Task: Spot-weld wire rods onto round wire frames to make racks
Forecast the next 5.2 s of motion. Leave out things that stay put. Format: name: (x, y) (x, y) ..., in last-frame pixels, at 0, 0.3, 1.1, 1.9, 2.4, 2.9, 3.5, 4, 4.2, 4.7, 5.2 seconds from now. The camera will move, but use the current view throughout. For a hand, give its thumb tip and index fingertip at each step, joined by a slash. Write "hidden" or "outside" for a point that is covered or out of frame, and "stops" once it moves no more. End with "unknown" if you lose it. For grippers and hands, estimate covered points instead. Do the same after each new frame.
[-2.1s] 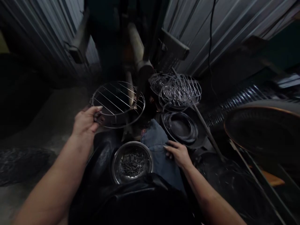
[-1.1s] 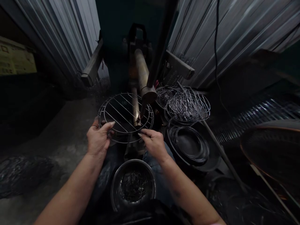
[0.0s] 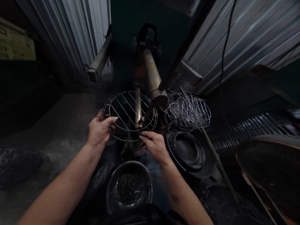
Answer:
round wire rack: (130, 116) (130, 116) (131, 112) (134, 111) (134, 112) (134, 112) (134, 112) (136, 113) (135, 114) (135, 111) (135, 109)
short wire rod: (140, 134) (141, 134) (142, 128) (143, 125) hidden hidden hidden hidden hidden hidden hidden
short wire rod: hidden hidden hidden hidden hidden (133, 186) (176, 173) (151, 137) (142, 130) (142, 128) (143, 125)
left hand: (118, 117)/(111, 112) (118, 117)/(111, 112) (119, 113)/(112, 109) (121, 110)/(113, 108) unknown
right hand: (140, 136)/(137, 136) (140, 136)/(139, 135) (143, 128)/(141, 127) (144, 124)/(142, 124) (135, 188)/(132, 187) (133, 188)/(132, 187) (176, 175)/(173, 179) (155, 140)/(150, 141) (144, 130)/(139, 127) (143, 129)/(142, 128) (144, 125)/(143, 125)

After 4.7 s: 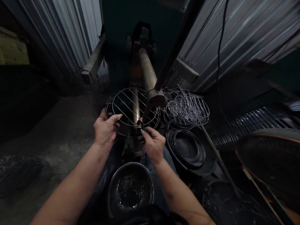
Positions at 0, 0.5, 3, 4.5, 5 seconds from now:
round wire rack: (133, 112) (133, 110) (124, 117) (128, 115) (128, 115)
left hand: (122, 115)/(113, 111) (123, 113)/(114, 111) (108, 115)/(101, 113) (114, 117)/(107, 113) (115, 117)/(107, 113)
right hand: (142, 130)/(141, 129) (143, 127)/(142, 126) (130, 200)/(127, 196) (143, 137)/(141, 136) (137, 137)/(135, 137)

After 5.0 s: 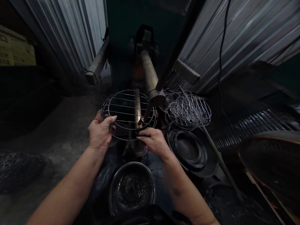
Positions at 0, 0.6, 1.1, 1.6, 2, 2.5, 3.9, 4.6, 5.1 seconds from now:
round wire rack: (129, 114) (130, 113) (132, 112) (134, 114) (135, 113) stops
short wire rod: (138, 134) (141, 130) (141, 128) (144, 130) (133, 126) (131, 127) hidden hidden hidden
left hand: (117, 116)/(110, 112) (117, 114)/(110, 111) (118, 111)/(111, 109) (119, 110)/(110, 109) (121, 109)/(111, 110) (119, 110)/(111, 109) (122, 113)/(114, 111) stops
right hand: (138, 137)/(136, 136) (142, 130)/(141, 129) (143, 127)/(142, 128) (144, 126)/(142, 128) (134, 177)/(132, 177) (137, 187)/(134, 188) (144, 127)/(142, 127) (143, 129)/(141, 128) (145, 130)/(141, 129)

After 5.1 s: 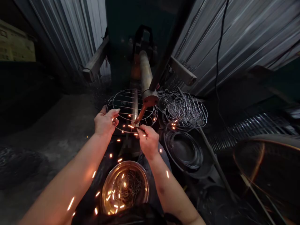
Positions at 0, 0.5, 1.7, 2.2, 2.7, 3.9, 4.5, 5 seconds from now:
short wire rod: hidden hidden (135, 133) (137, 128) (137, 125) hidden hidden hidden
left hand: (119, 110)/(113, 109) (114, 107)/(106, 105) (116, 118)/(108, 115) (118, 115)/(110, 112) (120, 111)/(112, 110) (121, 109)/(113, 106) (123, 117)/(114, 115) (122, 116)/(113, 114)
right hand: (140, 129)/(137, 129) (130, 175)/(126, 174) (135, 134)/(133, 133) (137, 128)/(136, 128) (138, 123)/(137, 124) (130, 188)/(125, 187) (137, 129)/(135, 128) (137, 130)/(135, 129)

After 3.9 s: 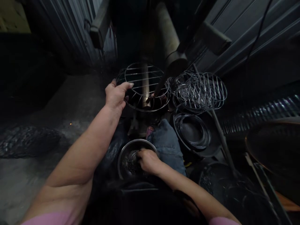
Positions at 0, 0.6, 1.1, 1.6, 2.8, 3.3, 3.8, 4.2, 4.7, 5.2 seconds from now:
round wire rack: (143, 87) (145, 87) (143, 86) (144, 84) (145, 88) (136, 103) (137, 105) (142, 98) (144, 101) (144, 107)
left hand: (132, 84)/(122, 81) (136, 92)/(124, 91) (134, 91)/(123, 89) (136, 88)/(124, 88) (133, 89)/(123, 87) (121, 112)/(116, 107) (122, 112)/(117, 106) (137, 105)/(135, 90) (137, 111)/(133, 97) (140, 117)/(136, 106)
right hand: (141, 160)/(136, 159) (149, 107)/(147, 106) (149, 107)/(147, 107) (150, 103)/(149, 105) (164, 110)/(164, 108) (167, 104)/(166, 102) (156, 105)/(158, 102) (158, 103)/(159, 99) (163, 109)/(159, 106) (164, 114)/(162, 111)

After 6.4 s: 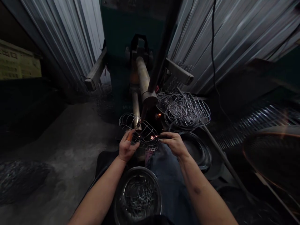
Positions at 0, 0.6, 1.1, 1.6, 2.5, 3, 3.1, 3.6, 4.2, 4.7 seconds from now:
right hand: (158, 140)/(159, 137) (156, 134)/(157, 132) (151, 127)/(151, 126) (152, 129)/(153, 127) (154, 130)/(154, 128) (153, 129)/(153, 128) (151, 127)/(151, 125) (160, 134)/(158, 131) (147, 123)/(147, 123) (156, 128)/(154, 126)

